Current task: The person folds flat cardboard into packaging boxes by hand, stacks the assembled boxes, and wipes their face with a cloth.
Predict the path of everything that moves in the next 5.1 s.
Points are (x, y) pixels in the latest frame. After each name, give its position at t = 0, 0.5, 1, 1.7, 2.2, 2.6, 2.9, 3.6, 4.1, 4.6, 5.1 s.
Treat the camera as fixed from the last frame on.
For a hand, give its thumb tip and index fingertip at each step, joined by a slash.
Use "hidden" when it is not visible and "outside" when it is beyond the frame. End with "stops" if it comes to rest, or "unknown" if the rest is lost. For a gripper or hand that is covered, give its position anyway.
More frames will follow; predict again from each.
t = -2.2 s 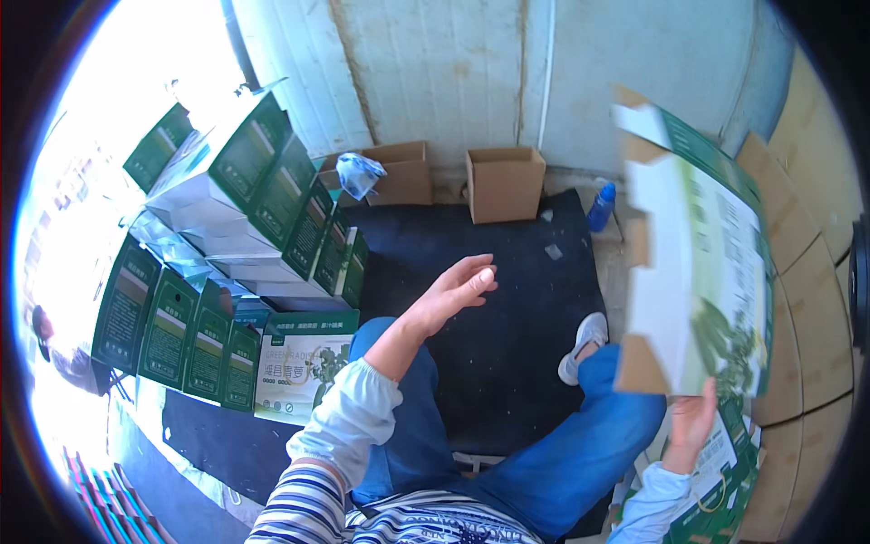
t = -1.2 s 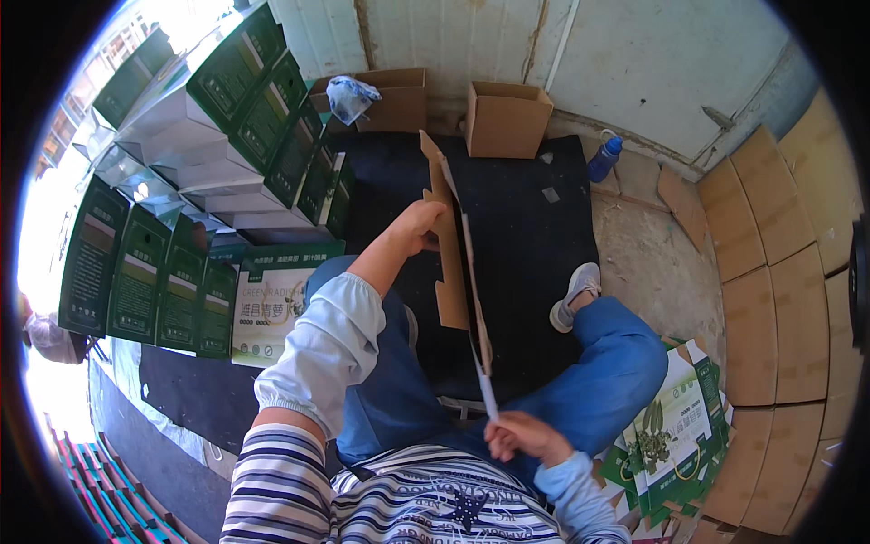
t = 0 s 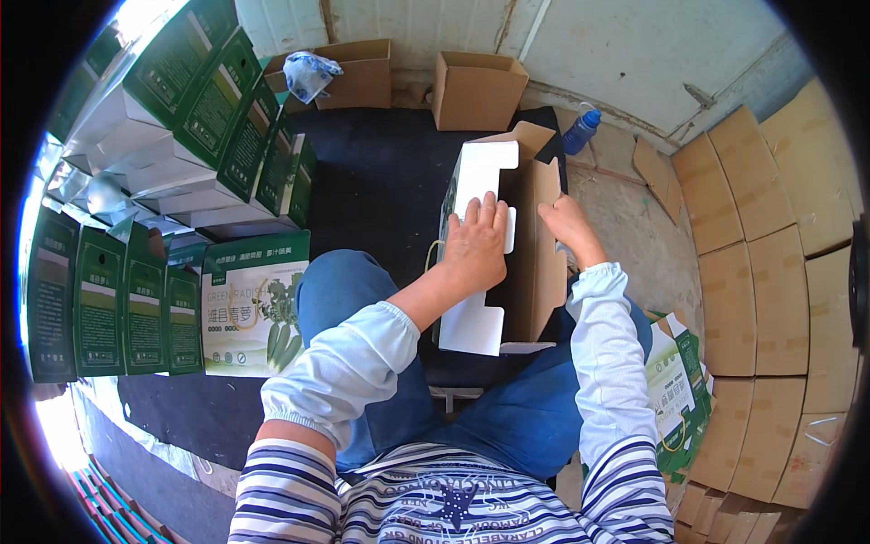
green and white radish carton: (503, 245) (500, 240) (508, 244) (508, 239) (500, 238) (499, 250) (501, 251) (493, 239) (487, 228) (490, 227) (477, 228)
left hand: (492, 248)/(498, 200) (484, 243)/(490, 199) (484, 256)/(485, 213) (494, 317)/(494, 275) (507, 336)/(513, 299) (512, 358)/(513, 302) (498, 357)/(515, 310) (473, 309)/(466, 296) (440, 232)/(424, 189) (462, 259)/(451, 223) (398, 204)/(369, 180)
right hand: (545, 205)/(545, 201) (513, 351)/(527, 338) (517, 322)/(522, 305) (518, 287)/(517, 278) (526, 144)/(529, 125) (530, 184)/(514, 181) (541, 184)/(537, 178) (584, 212)/(585, 230) (544, 235)/(568, 219) (518, 258)/(519, 226) (563, 202)/(575, 195)

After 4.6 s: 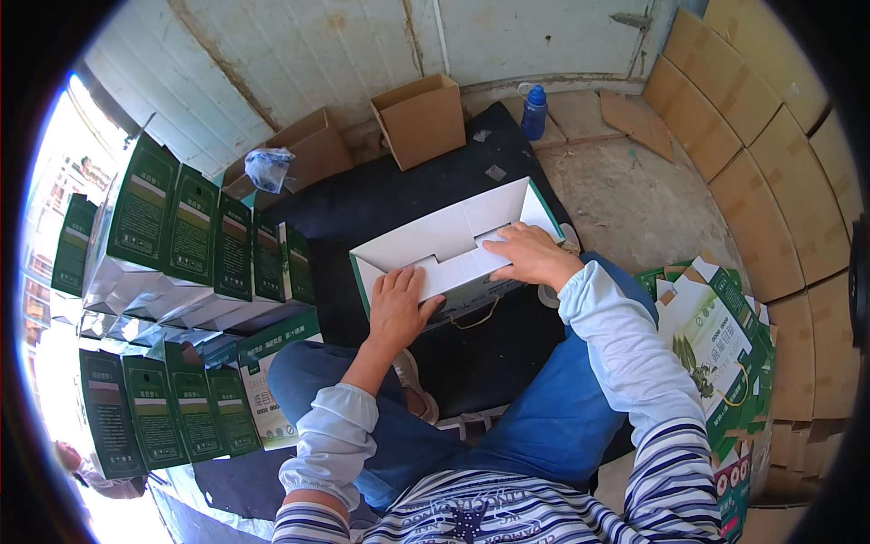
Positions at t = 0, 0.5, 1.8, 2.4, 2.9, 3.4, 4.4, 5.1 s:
green and white radish carton: (458, 254) (443, 261) (451, 255) (466, 283) (469, 276) (470, 283) (453, 295) (456, 297)
left hand: (441, 295)/(420, 265) (364, 267)/(336, 253) (342, 284)/(360, 282) (359, 273)/(368, 263) (385, 250)/(367, 265) (391, 284)/(381, 288) (376, 299)/(365, 291) (409, 318)/(378, 294)
right hand: (498, 273)/(489, 241) (518, 201)/(533, 187) (561, 221)/(548, 231) (538, 246)/(548, 243) (530, 215)/(551, 229) (529, 240)/(548, 228) (523, 269)/(512, 240) (525, 258)/(514, 239)

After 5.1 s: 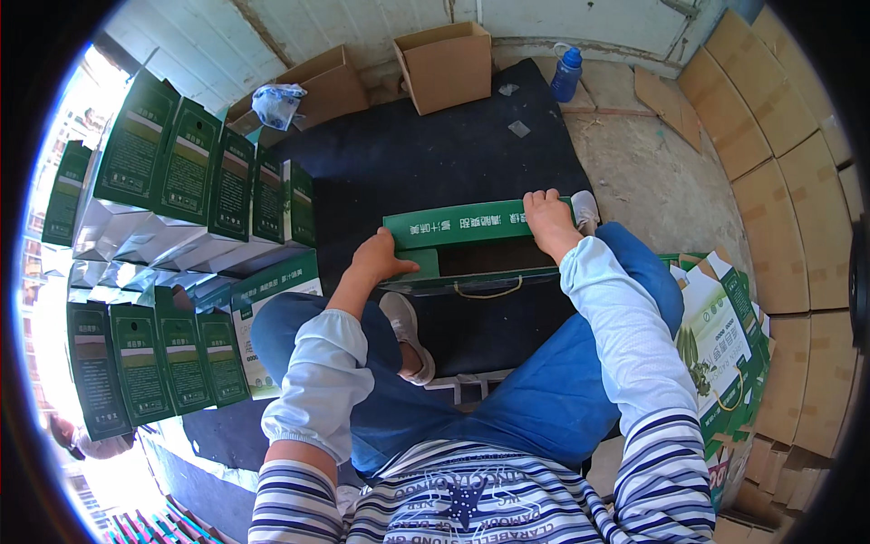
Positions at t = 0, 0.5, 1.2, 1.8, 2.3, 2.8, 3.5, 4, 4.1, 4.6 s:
green and white radish carton: (469, 249) (487, 244) (485, 243) (480, 243) (359, 78) (267, 315) (263, 331) (270, 325) (262, 333) (261, 323)
left hand: (416, 267)/(386, 238) (412, 266)/(386, 237) (410, 263)/(388, 234) (402, 290)/(403, 262) (216, 114)/(188, 105) (172, 300)/(162, 308) (344, 351)/(316, 320) (333, 359)/(310, 331) (351, 355)/(341, 327) (322, 285)/(318, 275)
right hand: (545, 218)/(537, 196) (573, 208)/(587, 201) (563, 249)/(576, 232) (567, 280)/(566, 263) (567, 117)/(565, 99) (327, 302)/(338, 302) (342, 323)/(346, 304) (477, 373)/(462, 341) (630, 356)/(627, 329) (676, 392)/(672, 388)

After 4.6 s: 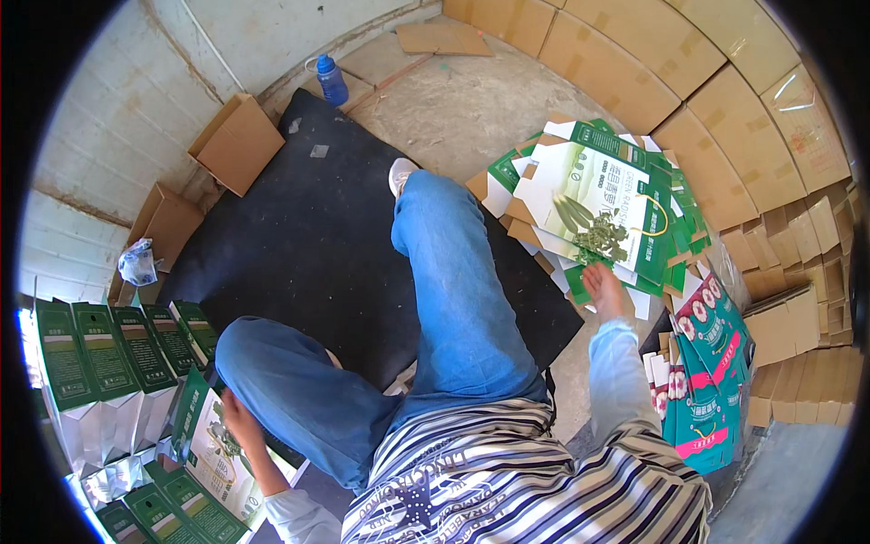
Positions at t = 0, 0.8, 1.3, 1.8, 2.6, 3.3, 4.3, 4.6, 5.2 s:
green and white radish carton: (224, 446) (201, 461) stops
green and white radish carton: (598, 201) (584, 128) (270, 209) (290, 312) (276, 258) (218, 182) (271, 143) (263, 152) (236, 176)
blue patterned cloth: (137, 262) (137, 262) (137, 262) (137, 262) (137, 262) (137, 262) (137, 253) (136, 250) (145, 312)
left hand: (237, 389)/(233, 384) (236, 356)/(203, 334) (147, 263)/(169, 242) (219, 276)/(234, 272) (207, 233)/(227, 227) (181, 229)/(184, 231) (145, 229)/(145, 236) (135, 246)/(139, 250) (89, 402)/(71, 338)
right hand: (600, 262)/(596, 260) (629, 172)/(625, 171) (449, 168)/(430, 158) (352, 330)/(327, 299) (266, 316)/(245, 228) (305, 144)/(310, 134) (367, 152)/(376, 140) (360, 150)/(371, 140) (322, 160)/(328, 151)

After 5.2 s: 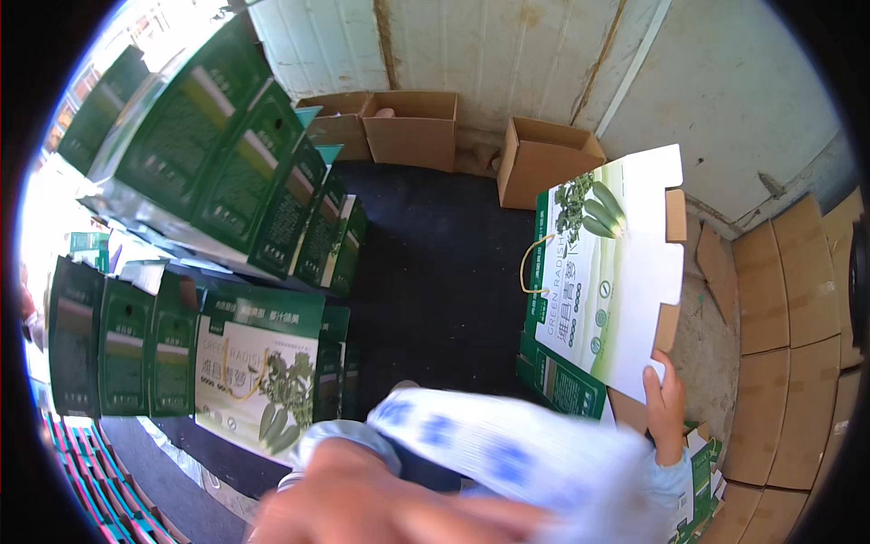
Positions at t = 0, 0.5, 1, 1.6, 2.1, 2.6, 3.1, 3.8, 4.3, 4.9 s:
green and white radish carton: (605, 279) (593, 359) (592, 369) (593, 368) (597, 371) (605, 368) (599, 368) (600, 370) (596, 374) (596, 378)
blue patterned cloth: (523, 456) outside outside outside hidden outside outside outside outside (427, 455)
right hand: (649, 365)/(650, 351) (651, 380)/(646, 367) (633, 389)/(630, 378) (635, 389)/(630, 379) (635, 393)/(633, 382) stops

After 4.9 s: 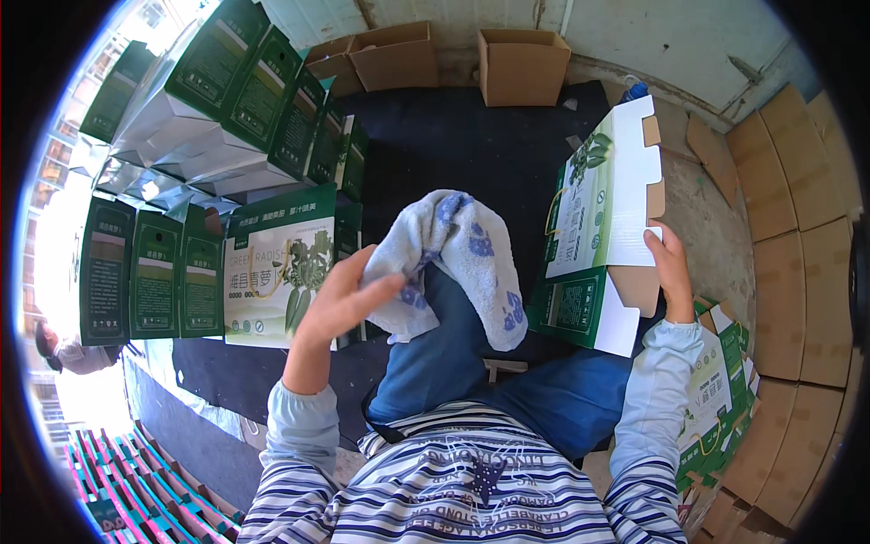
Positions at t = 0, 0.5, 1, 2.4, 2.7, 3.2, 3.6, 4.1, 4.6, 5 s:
green and white radish carton: (602, 224) (603, 219) (601, 223) (594, 182) (590, 174) (600, 190) (602, 181) (578, 187) (576, 223) (550, 233)
blue patterned cloth: (446, 261) (481, 262) (580, 467) (399, 63) (374, 48) (357, 53) stops
left hand: (394, 284)/(399, 262) (461, 266)/(453, 215) unknown
right hand: (648, 230)/(643, 222) (646, 229)/(640, 222) (646, 236)/(641, 228) (654, 219)/(655, 224) (654, 212)/(653, 218) (657, 237)/(658, 236) (656, 222)/(652, 216) (623, 236)/(623, 224) (600, 252)/(598, 241) (574, 255)/(565, 256)

